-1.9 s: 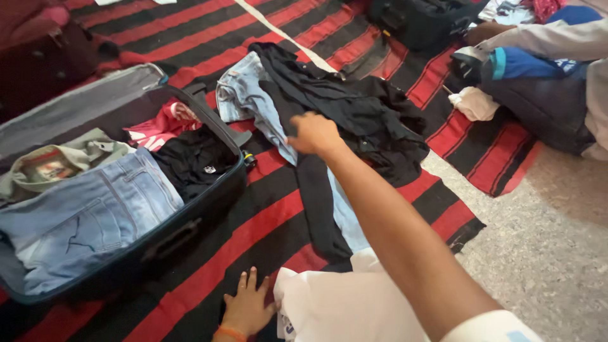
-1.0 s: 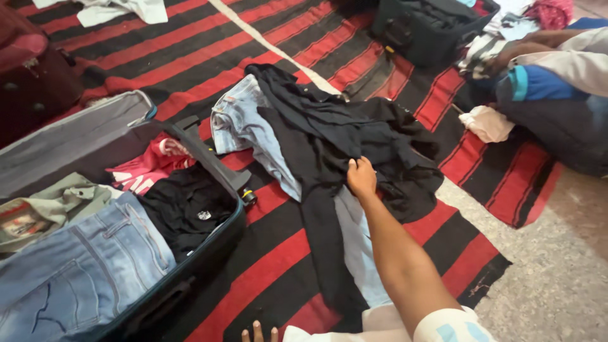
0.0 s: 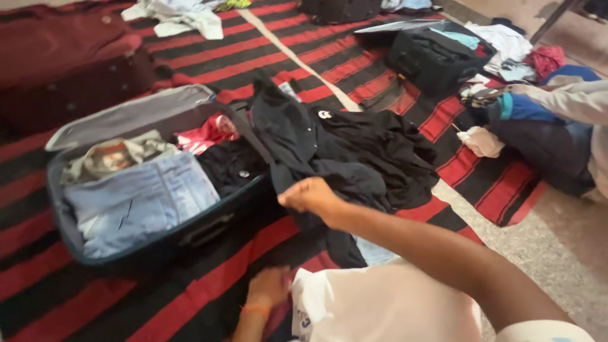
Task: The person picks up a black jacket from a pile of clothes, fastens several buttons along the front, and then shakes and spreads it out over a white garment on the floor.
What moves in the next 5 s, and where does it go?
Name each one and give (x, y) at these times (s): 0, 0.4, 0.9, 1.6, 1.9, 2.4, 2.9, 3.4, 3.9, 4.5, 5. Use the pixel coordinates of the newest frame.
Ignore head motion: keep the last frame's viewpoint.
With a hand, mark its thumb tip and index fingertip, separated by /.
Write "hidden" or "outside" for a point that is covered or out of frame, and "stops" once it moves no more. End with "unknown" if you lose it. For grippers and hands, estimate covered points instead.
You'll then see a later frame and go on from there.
black button-up jacket: (309, 152) (307, 177) (336, 210) (287, 303) (260, 289) (249, 245) (227, 271) (223, 302) outside outside outside
left hand: (288, 278)/(288, 274) (285, 224)/(292, 220) (353, 277)/(354, 264) (206, 277)/(217, 255) (200, 258)/(200, 263) (209, 275)/(197, 268) (208, 251)/(221, 239) (186, 273)/(199, 252) outside/(197, 341) outside outside
right hand: (282, 202)/(285, 202) (292, 251)/(291, 251) (306, 197)/(319, 172) (314, 317)/(273, 310) (294, 199)/(299, 193) (330, 154)/(323, 149) (287, 315)/(264, 286) (270, 260)/(266, 262) (272, 254)/(261, 229) (272, 283)/(244, 239) (269, 300)/(240, 279)

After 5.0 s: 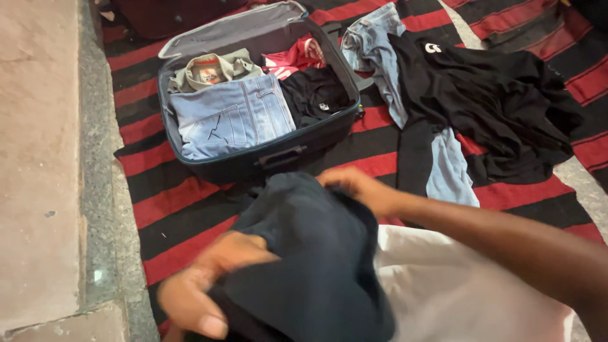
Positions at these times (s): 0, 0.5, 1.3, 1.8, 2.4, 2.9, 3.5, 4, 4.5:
black button-up jacket: (304, 261) (302, 172) (323, 175) (247, 194) (303, 176) (372, 233) (273, 167) (275, 163) (275, 157)
left hand: (202, 333)/(268, 292) (194, 161)/(184, 148) (338, 203)/(313, 173) (183, 156)/(136, 154) (221, 199)/(219, 182) (222, 305)/(231, 286) (162, 123)/(116, 105) (290, 224)/(293, 205) (297, 232)/(301, 206)
right hand: (326, 220)/(304, 194) (426, 75)/(431, 77) (381, 144)/(372, 137) (392, 167)/(383, 135) (440, 68)/(430, 59) (429, 225)/(423, 216) (378, 62)/(377, 48) (349, 164)/(351, 171) (367, 180)/(371, 179)

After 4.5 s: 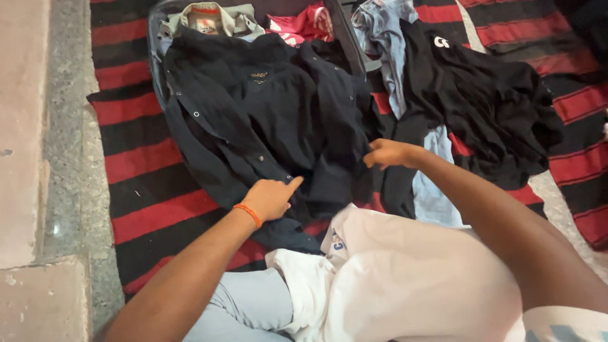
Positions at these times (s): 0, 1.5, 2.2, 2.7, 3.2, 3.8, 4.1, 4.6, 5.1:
black button-up jacket: (275, 128) (273, 127) (282, 126) (284, 157) (277, 121) (276, 126) (279, 128) (283, 122) (285, 130)
left hand: (289, 208)/(296, 183) (306, 229)/(305, 221) (312, 176)/(309, 175) (338, 158)/(318, 142) (286, 180)/(285, 195) (285, 172)/(279, 188) (288, 174)/(276, 181) (284, 171)/(278, 180) (290, 165)/(282, 171)
right hand: (366, 164)/(370, 164) (358, 149)/(363, 145) (336, 150)/(327, 135) (343, 237)/(333, 230) (356, 168)/(360, 168) (352, 163)/(354, 164) (351, 167)/(354, 170) (353, 172)/(354, 173) (353, 181)/(350, 180)

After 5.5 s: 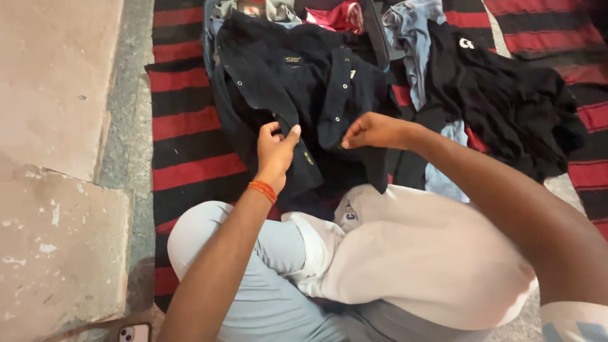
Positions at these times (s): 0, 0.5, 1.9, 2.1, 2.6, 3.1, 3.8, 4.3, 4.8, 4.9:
black button-up jacket: (299, 109) (296, 110) (288, 97) stops
left hand: (296, 129)/(284, 126) (314, 142)/(309, 138) (307, 139)/(304, 140) stops
right hand: (349, 146)/(350, 149) (328, 137)/(329, 140) (322, 143)/(321, 142) (321, 145)/(318, 141) (327, 131)/(327, 129) (318, 140)/(319, 135) (322, 146)/(319, 143) (322, 146)/(319, 143) (316, 143)/(316, 138) (316, 143)/(315, 138)

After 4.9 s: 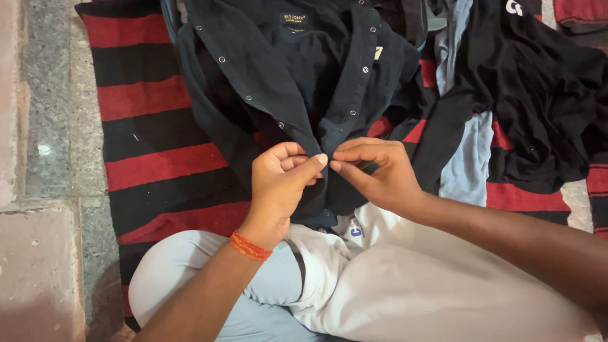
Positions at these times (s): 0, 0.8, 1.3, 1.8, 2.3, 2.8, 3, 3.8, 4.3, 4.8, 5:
left hand: (323, 158)/(318, 154) (319, 158)/(315, 153) (319, 160)/(315, 155) (320, 161)/(317, 158) (321, 166)/(315, 162) (320, 161)/(312, 160) (320, 162)/(313, 157) (322, 186)/(302, 149) (306, 154)/(302, 142) (272, 114)/(276, 117) (276, 116)/(280, 116)
right hand: (336, 166)/(335, 157) (339, 172)/(333, 160) (339, 174)/(329, 164) (339, 174)/(328, 166) (340, 176)/(327, 169) (337, 177)/(326, 168) (338, 156)/(330, 163) (360, 143)/(361, 140) (355, 146)/(353, 132) (362, 133)/(365, 104) (360, 135)/(357, 111)

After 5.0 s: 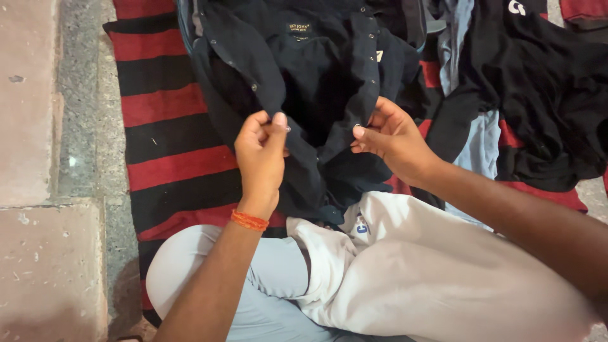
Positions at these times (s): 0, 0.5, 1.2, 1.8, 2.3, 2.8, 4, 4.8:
left hand: (280, 116)/(284, 117) (325, 148)/(318, 139) (325, 152)/(321, 145) (327, 155)/(300, 112) (326, 155)/(310, 129) (325, 152)/(316, 154) (325, 155)/(316, 157) (330, 171)/(312, 144)
right hand: (358, 132)/(355, 110) (344, 151)/(347, 133) (339, 155)/(347, 132) (343, 156)/(345, 137) (341, 156)/(345, 137) (340, 156)/(342, 137) (335, 158)/(338, 154) (356, 115)/(356, 136)

